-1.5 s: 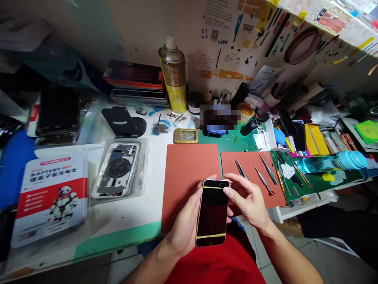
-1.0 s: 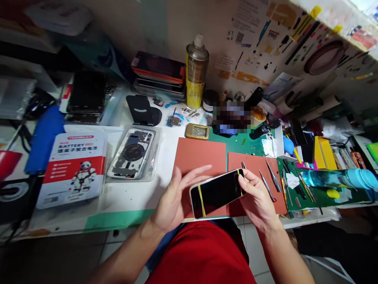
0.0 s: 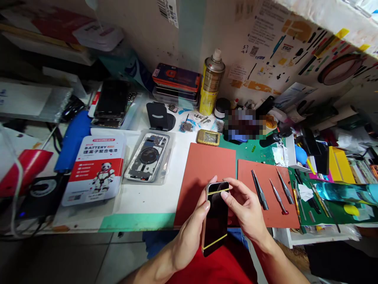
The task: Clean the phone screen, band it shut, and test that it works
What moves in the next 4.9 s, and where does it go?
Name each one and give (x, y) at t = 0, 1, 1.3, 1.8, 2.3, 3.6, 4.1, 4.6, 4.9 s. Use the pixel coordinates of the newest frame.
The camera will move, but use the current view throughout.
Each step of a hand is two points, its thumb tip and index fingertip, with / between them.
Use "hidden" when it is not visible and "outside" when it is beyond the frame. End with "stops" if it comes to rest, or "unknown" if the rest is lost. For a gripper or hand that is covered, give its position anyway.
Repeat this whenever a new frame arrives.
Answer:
black phone with yellow rubber bands: (215, 218) (199, 179) (196, 179) (197, 180) (199, 181) stops
left hand: (206, 199)/(214, 180) (191, 178)/(185, 164) (205, 176)/(190, 159) (208, 178)/(191, 157) (210, 180)/(192, 156) (210, 177)/(197, 158) stops
right hand: (223, 193)/(223, 182) (215, 197)/(220, 188) (221, 203)/(217, 194) (221, 204)/(219, 199) (222, 205)/(220, 201) (219, 207)/(220, 202) (221, 203)/(222, 201) (221, 205)/(222, 201) (221, 207)/(222, 203)

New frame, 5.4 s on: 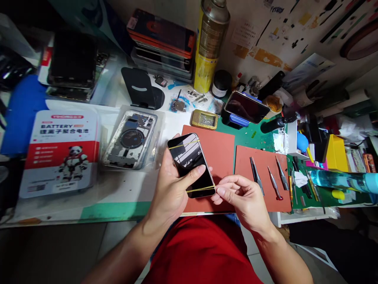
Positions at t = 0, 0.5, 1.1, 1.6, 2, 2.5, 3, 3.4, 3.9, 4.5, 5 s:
black phone with yellow rubber bands: (191, 166) (192, 164) (192, 163) (194, 166) (200, 171) (195, 166) (198, 167) (199, 166) (199, 166) (199, 165) (193, 162)
left hand: (208, 165)/(183, 139) (208, 163)/(186, 139) (208, 162)/(187, 140) (209, 163)/(193, 144) (213, 165)/(202, 149) (210, 163)/(195, 146) (214, 166)/(198, 147) (215, 166)/(200, 145) (216, 166)/(199, 146) (215, 166)/(197, 142) (208, 161)/(188, 140)
right hand: (219, 190)/(219, 187) (219, 189)/(217, 183) (217, 186)/(215, 183) (220, 185)/(216, 181) (221, 190)/(215, 186) (223, 190)/(220, 181) (221, 192)/(222, 187) (221, 192)/(222, 186) (221, 192)/(222, 188) (220, 192)/(221, 191) (215, 198)/(211, 190)

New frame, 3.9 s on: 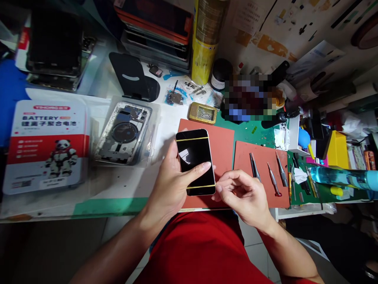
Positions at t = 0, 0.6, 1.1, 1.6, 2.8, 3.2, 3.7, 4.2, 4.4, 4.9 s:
black phone with yellow rubber bands: (196, 163) (195, 161) (189, 158) (190, 158) (194, 159) stops
left hand: (213, 163)/(196, 142) (212, 162)/(194, 137) (205, 158)/(185, 135) (204, 158)/(182, 133) (211, 159)/(194, 136) (213, 160)/(195, 137) (211, 159)/(193, 133) (213, 160)/(196, 136) stops
right hand: (219, 190)/(220, 185) (218, 189)/(218, 189) (212, 195)/(208, 187) (214, 191)/(207, 188) (218, 187)/(211, 190) (219, 189)/(212, 192) (218, 189)/(210, 190) (216, 188)/(212, 192) (216, 191)/(211, 191) (217, 186)/(214, 192)

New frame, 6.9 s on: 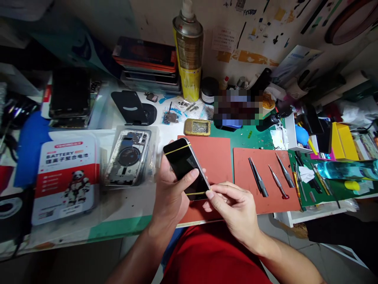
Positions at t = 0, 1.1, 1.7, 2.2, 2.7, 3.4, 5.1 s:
black phone with yellow rubber bands: (187, 170) (194, 170) (195, 170) (194, 170) (195, 171) (197, 166) (185, 162)
left hand: (202, 169)/(182, 148) (209, 169)/(194, 147) (210, 169)/(195, 147) (210, 169)/(195, 148) (210, 170)/(196, 149) (207, 167)/(196, 147) (203, 163)/(186, 141)
right hand: (208, 194)/(205, 193) (216, 191)/(219, 187) (216, 193)/(219, 186) (216, 193)/(218, 187) (216, 191)/(219, 186) (232, 191)/(230, 202) (296, 166)/(296, 172)

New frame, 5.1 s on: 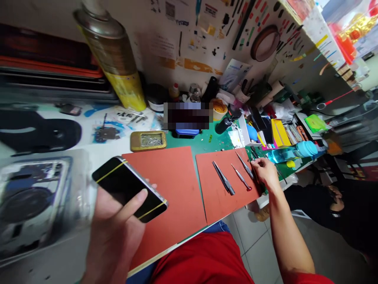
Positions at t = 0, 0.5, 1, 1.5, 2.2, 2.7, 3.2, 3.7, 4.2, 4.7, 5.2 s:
black phone with yellow rubber bands: (129, 189) (125, 193) (114, 196) (102, 200) (103, 200) (102, 200) (104, 199) (104, 198) (104, 198) (102, 195) (107, 196)
slim silver tweezers: hidden (241, 189) (214, 196) (193, 200) (194, 200) (192, 202) (192, 205) (189, 206) (223, 190) (225, 163) (229, 190)
left hand: (155, 184)/(129, 163) (142, 190)/(114, 170) (135, 191)/(98, 172) (124, 195)/(78, 182) (124, 193)/(80, 180) (123, 193)/(83, 182) (123, 194)/(88, 181) (123, 194)/(83, 179) (123, 193)/(81, 179) (133, 187)/(86, 173) (129, 189)/(87, 176)
right hand: (254, 161)/(255, 166) (240, 184)/(236, 163) (183, 201)/(193, 192) (180, 199)/(182, 196) (179, 199)/(182, 195) (177, 201)/(179, 199) (176, 201)/(177, 202) (173, 203)/(175, 201) (203, 181)/(207, 177) (215, 157)/(213, 156) (213, 186)/(211, 180)

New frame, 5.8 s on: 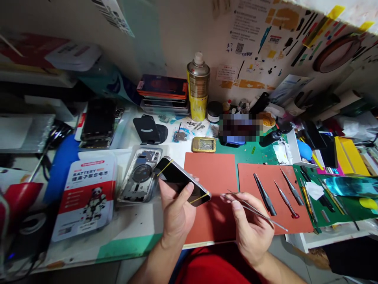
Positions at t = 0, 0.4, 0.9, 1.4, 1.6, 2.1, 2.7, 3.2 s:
black phone with yellow rubber bands: (182, 181) (185, 177) (189, 185) (196, 200) (202, 202) (193, 201) (196, 219) (185, 211)
slim silver tweezers: (257, 211) (287, 209) (290, 192) (286, 192) (291, 200) stops
left hand: (194, 182)/(172, 164) (173, 174)/(168, 159) (165, 177)/(177, 160) (175, 186)/(184, 168) (183, 192)/(187, 173) (174, 208)/(169, 186) (160, 193)/(194, 183) (161, 181)/(193, 179)
right hand: (234, 203)/(235, 197) (276, 208)/(275, 194) (295, 208)/(287, 193) (279, 206)/(279, 195) (213, 232)/(225, 192) (213, 222)/(226, 191) (201, 225)/(195, 208) (193, 226)/(190, 204)

